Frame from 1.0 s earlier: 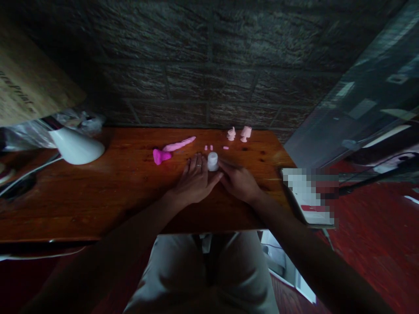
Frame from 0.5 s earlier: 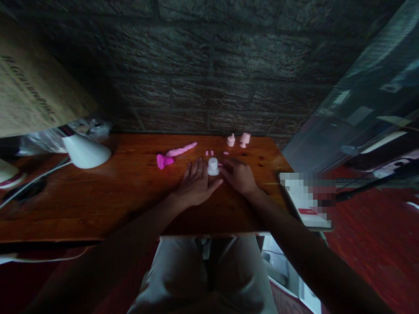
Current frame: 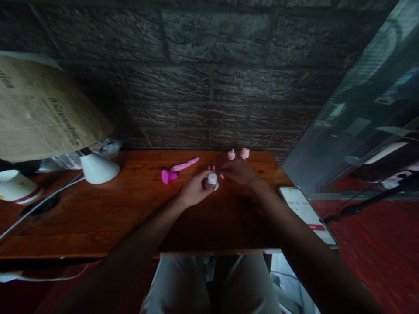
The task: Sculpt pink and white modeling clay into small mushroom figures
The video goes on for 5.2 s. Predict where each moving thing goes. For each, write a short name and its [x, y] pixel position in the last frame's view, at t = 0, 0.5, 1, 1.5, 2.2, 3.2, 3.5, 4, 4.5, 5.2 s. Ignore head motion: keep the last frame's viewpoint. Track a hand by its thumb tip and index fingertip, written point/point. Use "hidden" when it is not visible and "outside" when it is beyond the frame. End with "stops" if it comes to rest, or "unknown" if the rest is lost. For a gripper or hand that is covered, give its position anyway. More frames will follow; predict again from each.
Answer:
small pink clay piece: [222, 176] [223, 169] [220, 165] [220, 168] stops
left hand: [215, 186]/[217, 175] [201, 165]/[202, 156] [200, 154]/[204, 153] [200, 155]/[205, 153] [198, 153]/[203, 153] [204, 157]/[210, 158] stops
right hand: [223, 172]/[223, 176] [224, 171]/[220, 172] [221, 166]/[217, 167] [221, 167]/[217, 167] [224, 169]/[222, 164] [220, 169]/[215, 166] [219, 169]/[216, 166] [219, 169]/[215, 168] [220, 169]/[217, 165] [222, 168]/[218, 164]

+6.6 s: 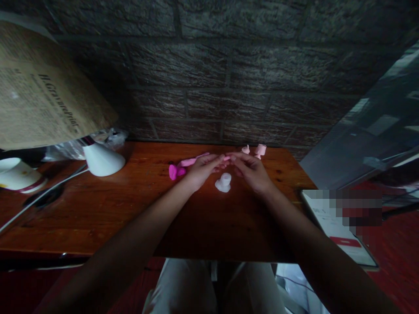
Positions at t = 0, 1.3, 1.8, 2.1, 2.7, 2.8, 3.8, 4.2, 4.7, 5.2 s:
left hand: [224, 157]/[228, 160] [227, 159]/[229, 164] [227, 158]/[228, 165] [228, 161]/[228, 162] [228, 160]/[229, 164] [228, 160]/[229, 164] [218, 151]/[219, 155] [212, 151]/[215, 153] stops

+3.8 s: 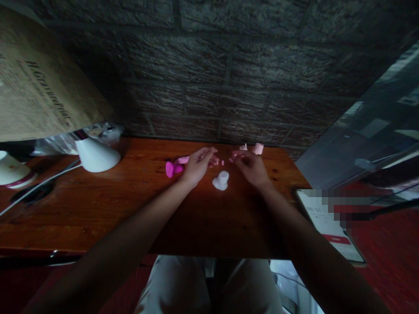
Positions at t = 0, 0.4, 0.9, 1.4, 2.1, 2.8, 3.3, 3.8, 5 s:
left hand: [216, 148]/[217, 153] [210, 148]/[213, 150] [210, 148]/[213, 151] [209, 149]/[213, 151] [210, 149]/[212, 151] [211, 149]/[213, 151] [218, 153]/[221, 151] [224, 161]/[226, 156] [219, 152]/[221, 157]
right hand: [231, 157]/[230, 154] [229, 163]/[225, 161] [229, 165]/[226, 159] [229, 164]/[227, 159] [230, 165]/[225, 162] [233, 163]/[229, 162] [231, 159]/[228, 158] [227, 160]/[223, 159] [239, 161]/[235, 159]

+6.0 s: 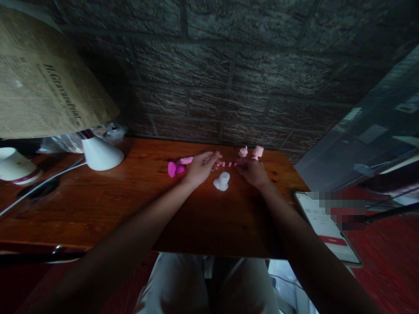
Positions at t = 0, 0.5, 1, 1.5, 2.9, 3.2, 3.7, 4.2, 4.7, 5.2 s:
long pink clay strip: [187, 160] [187, 160] [187, 160] [196, 156] [251, 151] [251, 152] [247, 152] [245, 151] [243, 151] [240, 149]
left hand: [220, 152]/[221, 158] [231, 175]/[231, 166] [228, 188]/[231, 178] [193, 161]/[188, 153] [228, 168]/[229, 162] [229, 173]/[229, 164] [231, 177]/[233, 169] [233, 176]/[231, 167] [232, 176]/[229, 167] [230, 167]/[233, 163]
right hand: [237, 166]/[233, 163] [238, 168]/[235, 164] [248, 159]/[243, 159] [247, 159]/[242, 158] [246, 151]/[241, 149] [245, 154]/[243, 153] [239, 158]/[236, 151] [252, 147]/[256, 137] [260, 146]/[257, 145] [257, 148]/[256, 141]

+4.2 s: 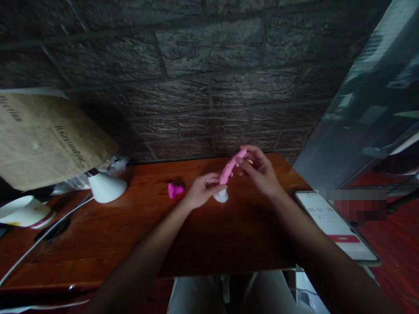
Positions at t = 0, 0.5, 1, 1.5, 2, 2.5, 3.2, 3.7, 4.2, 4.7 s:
magenta clay mushroom cap: [175, 190] [175, 190] [175, 190] [175, 190] [175, 190] [175, 190] [175, 190] [175, 190] [181, 189] [217, 175]
long pink clay strip: [231, 164] [230, 164] [227, 163] [229, 165] [232, 163] [236, 183] [241, 207] [244, 206] stops
left hand: [227, 188]/[226, 179] [227, 188]/[224, 180] [223, 180]/[226, 175] [223, 180]/[228, 174] [227, 193]/[227, 185] [228, 211]/[232, 192] [222, 196]/[224, 179] [220, 196]/[221, 183] [188, 192]/[188, 186] [217, 175]/[213, 168]
right hand: [237, 160]/[240, 149] [244, 157]/[243, 156] [242, 160]/[241, 153] [245, 156]/[242, 152] [249, 152]/[250, 148] unknown

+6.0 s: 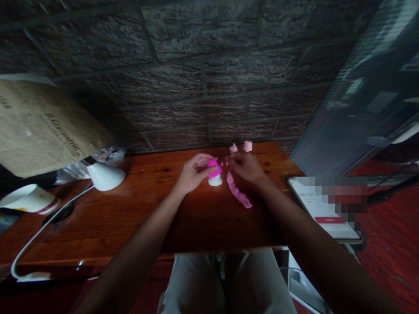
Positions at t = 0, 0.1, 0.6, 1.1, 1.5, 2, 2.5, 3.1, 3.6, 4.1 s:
white clay mushroom stem: [215, 181] [215, 181] [215, 181] [215, 181] [215, 173] [210, 147] [214, 156] stops
magenta clay mushroom cap: [213, 168] [215, 168] [216, 170] [215, 170] [211, 161] [201, 139] [209, 149] [201, 139] [206, 139] [209, 139]
left hand: [217, 170]/[212, 160] [218, 170]/[213, 161] [220, 172]/[216, 163] [218, 181]/[215, 157] [217, 177]/[212, 159] [211, 149]/[205, 146] [217, 156]/[212, 147] [205, 145]/[202, 140] [211, 141]/[207, 135] [215, 143]/[210, 140]

